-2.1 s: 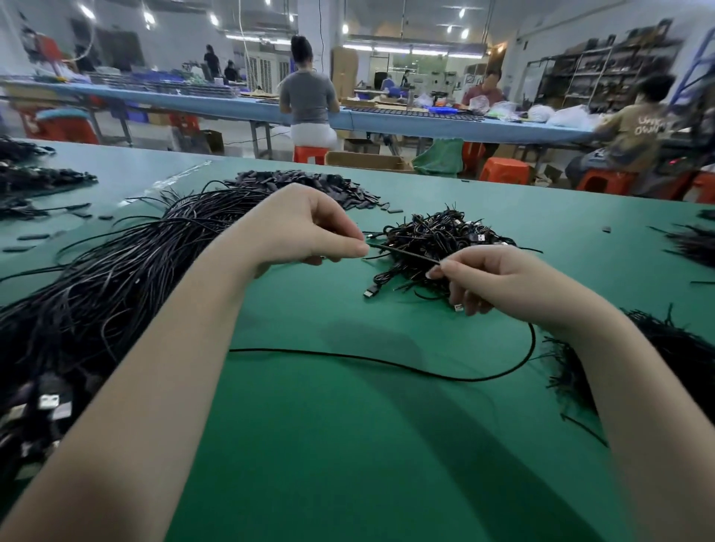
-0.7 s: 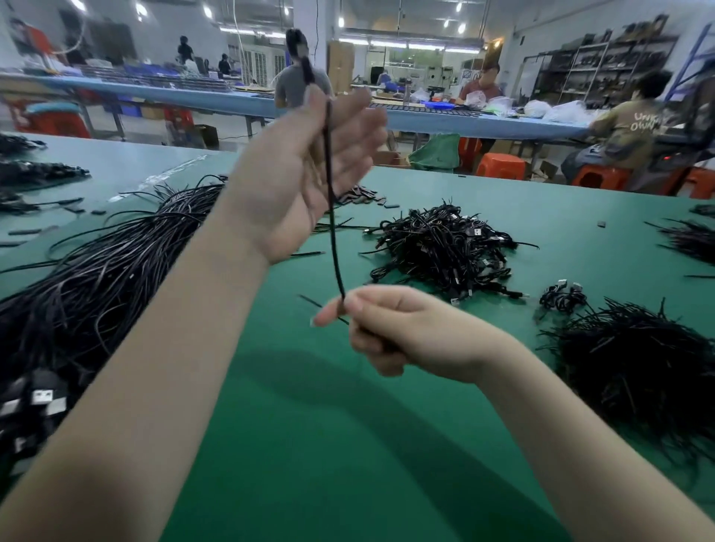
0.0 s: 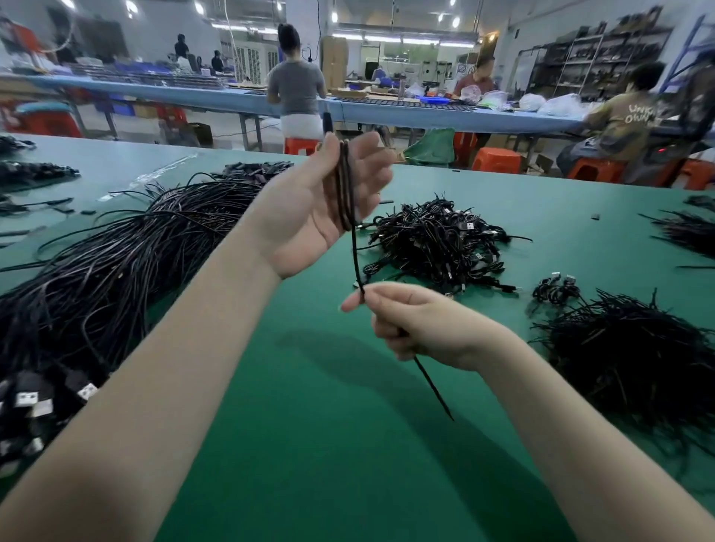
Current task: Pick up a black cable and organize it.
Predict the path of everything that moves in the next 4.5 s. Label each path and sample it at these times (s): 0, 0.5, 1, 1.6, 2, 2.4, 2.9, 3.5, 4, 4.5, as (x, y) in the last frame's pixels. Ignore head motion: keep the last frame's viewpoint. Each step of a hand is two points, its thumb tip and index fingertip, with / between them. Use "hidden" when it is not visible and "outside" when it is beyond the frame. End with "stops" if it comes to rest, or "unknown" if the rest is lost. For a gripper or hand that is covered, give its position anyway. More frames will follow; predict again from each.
black USB cable: (347, 201) (372, 231) (375, 243) (396, 230) (414, 292) (435, 305) (382, 297) (383, 298) (399, 297) (403, 318)
black twist tie: hidden hidden hidden hidden hidden hidden (520, 346) (378, 306) hidden hidden
left hand: (340, 139)/(385, 145) (379, 194)/(405, 206) (381, 187)/(390, 204) (394, 203)/(409, 222) (395, 279)/(399, 224) (413, 305)/(393, 313) (374, 304)/(359, 332) (378, 314)/(367, 329) (363, 326)/(372, 318) (379, 319)/(374, 314)
right hand: (365, 295)/(349, 313) (397, 233)/(387, 256) (410, 215)/(386, 237) (385, 241)/(393, 250) (409, 296)/(425, 316) (422, 321)/(435, 317) (528, 332)/(534, 330) (388, 311)/(387, 306) (383, 319)/(381, 319) (390, 303)/(403, 311)

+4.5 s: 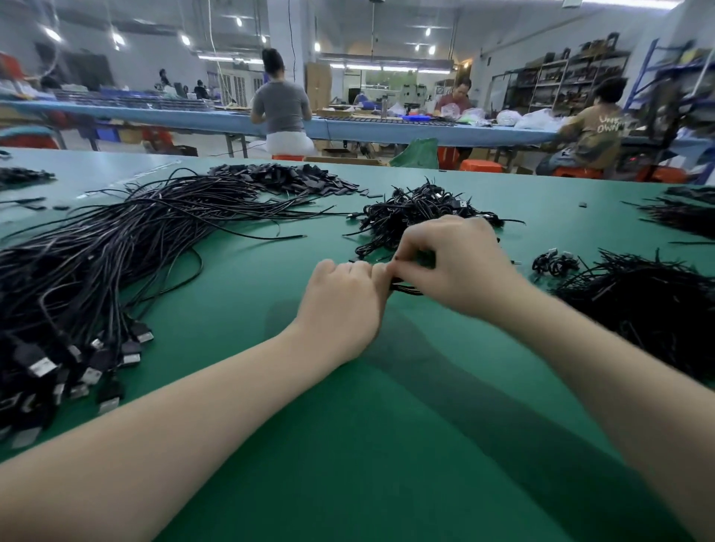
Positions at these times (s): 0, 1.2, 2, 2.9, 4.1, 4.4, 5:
black USB cable: (400, 287) (393, 254) (398, 272) (381, 278) (373, 292) (442, 205) hidden
black twist tie: hidden (396, 273) (400, 257) (390, 269) (378, 286) hidden hidden
left hand: (375, 290)/(369, 285) (391, 263)/(386, 264) (389, 255)/(422, 246) (389, 259)/(395, 278) (381, 271)/(383, 254) (355, 264)/(365, 253) (99, 253)/(90, 240)
right hand: (386, 263)/(401, 270) (392, 272)/(392, 278) (409, 256)/(410, 262) (399, 271)/(396, 268) (406, 276)/(398, 284) (448, 196)/(445, 192) (409, 281)/(422, 256)

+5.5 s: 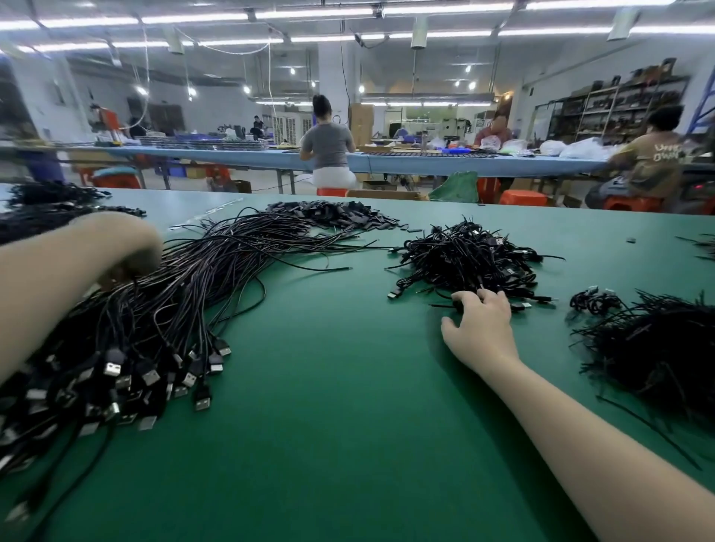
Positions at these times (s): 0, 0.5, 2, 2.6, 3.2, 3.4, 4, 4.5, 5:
black USB cable: hidden (327, 194) (497, 311) (395, 229) (406, 215) (412, 196) (417, 203) (435, 209) (443, 224)
right hand: (447, 315)/(456, 293) (428, 256)/(476, 204) (420, 211)/(417, 228) (447, 215)/(461, 245) (460, 186)/(469, 224) (447, 178)/(429, 196) (438, 194)/(431, 218) (473, 176)/(443, 218) (416, 235)/(422, 234)

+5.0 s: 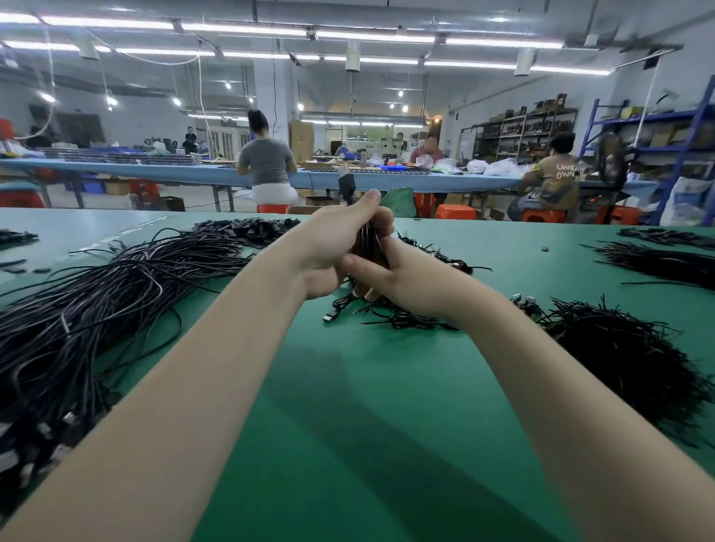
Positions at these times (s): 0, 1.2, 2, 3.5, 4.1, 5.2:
black USB cable: (368, 244) (370, 335) (380, 320) (368, 322) (442, 355) (386, 313)
black twist tie: hidden hidden hidden (368, 319) (424, 335) (386, 324)
left hand: (379, 190)/(388, 219) (359, 340)/(341, 350) (378, 317)/(362, 343) (372, 324)/(363, 331) (407, 345)/(397, 355) (383, 310)/(380, 330)
right hand: (339, 257)/(347, 255) (472, 346)/(490, 332) (520, 418)/(550, 406) (375, 319)/(372, 315) (421, 334)/(426, 338) (394, 326)/(397, 331)

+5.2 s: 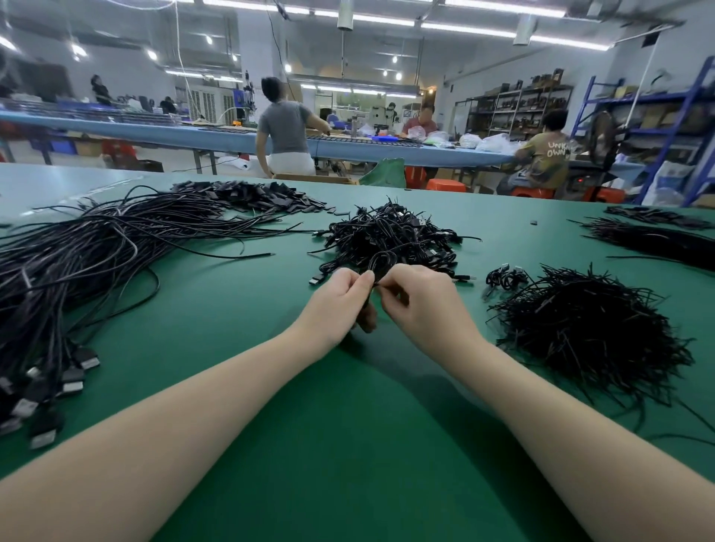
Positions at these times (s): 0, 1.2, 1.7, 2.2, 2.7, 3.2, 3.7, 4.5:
black USB cable: (374, 274) (368, 289) (365, 294) (366, 287) (356, 284) (403, 168) hidden hidden
left hand: (371, 271)/(368, 291) (361, 271)/(372, 272) (373, 268)/(373, 288) (357, 296)/(377, 269) (370, 279)/(359, 285) (338, 294)/(352, 294) unknown
right hand: (382, 287)/(385, 292) (390, 294)/(389, 292) (387, 280)/(388, 283) (385, 280)/(384, 279) (398, 280)/(393, 288) (419, 179)/(424, 155) unknown

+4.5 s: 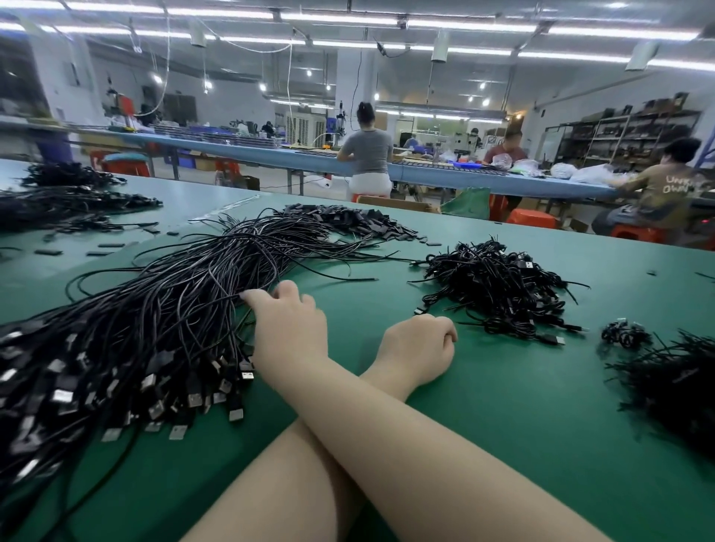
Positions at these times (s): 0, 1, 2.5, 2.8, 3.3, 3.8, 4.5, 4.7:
black USB cable: hidden hidden (465, 275) (467, 284) (437, 318) (429, 240) (437, 262) (452, 288)

